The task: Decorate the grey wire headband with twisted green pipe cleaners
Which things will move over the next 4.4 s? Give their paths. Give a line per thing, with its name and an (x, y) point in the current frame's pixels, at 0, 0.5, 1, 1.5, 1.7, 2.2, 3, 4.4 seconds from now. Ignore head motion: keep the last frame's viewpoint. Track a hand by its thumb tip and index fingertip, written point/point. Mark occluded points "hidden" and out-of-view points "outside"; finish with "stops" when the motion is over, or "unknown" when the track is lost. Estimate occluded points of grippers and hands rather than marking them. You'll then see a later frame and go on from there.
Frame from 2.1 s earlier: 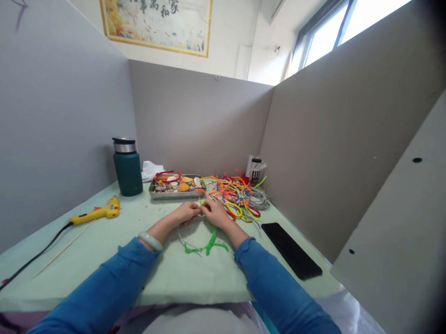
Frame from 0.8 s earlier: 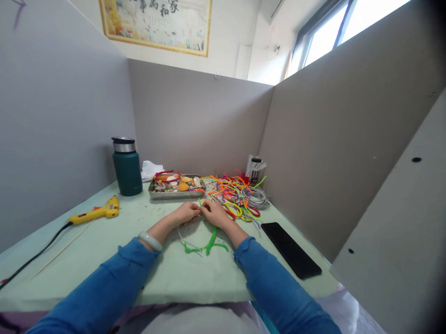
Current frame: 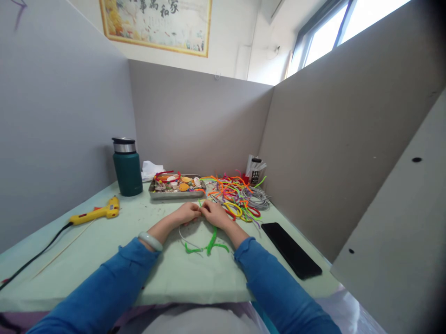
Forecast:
right hand: (202, 209)/(203, 212) (203, 208)/(204, 210) (203, 207)/(204, 210) (203, 207)/(203, 209) (204, 207)/(202, 206) (206, 207)/(200, 202) (204, 205)/(205, 211) (201, 202)/(203, 216)

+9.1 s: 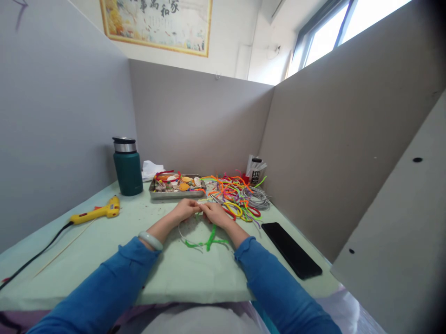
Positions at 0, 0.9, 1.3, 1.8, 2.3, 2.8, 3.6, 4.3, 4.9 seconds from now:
right hand: (200, 205)/(203, 216) (203, 205)/(203, 210) (203, 204)/(204, 210) (203, 204)/(203, 209) (203, 204)/(203, 210) (202, 205)/(203, 210) (203, 205)/(201, 206) stops

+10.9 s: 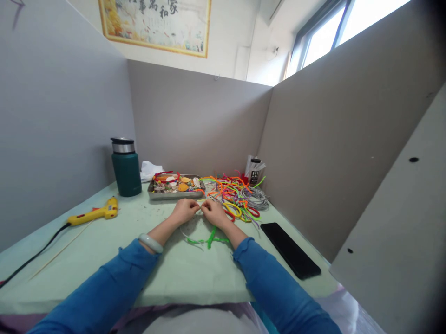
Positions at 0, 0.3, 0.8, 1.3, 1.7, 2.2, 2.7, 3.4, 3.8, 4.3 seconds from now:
left hand: (199, 207)/(200, 210) (200, 208)/(199, 211) (202, 208)/(197, 212) (200, 209)/(196, 211) (202, 211)/(196, 213) (203, 207)/(195, 213) (206, 207)/(195, 214) stops

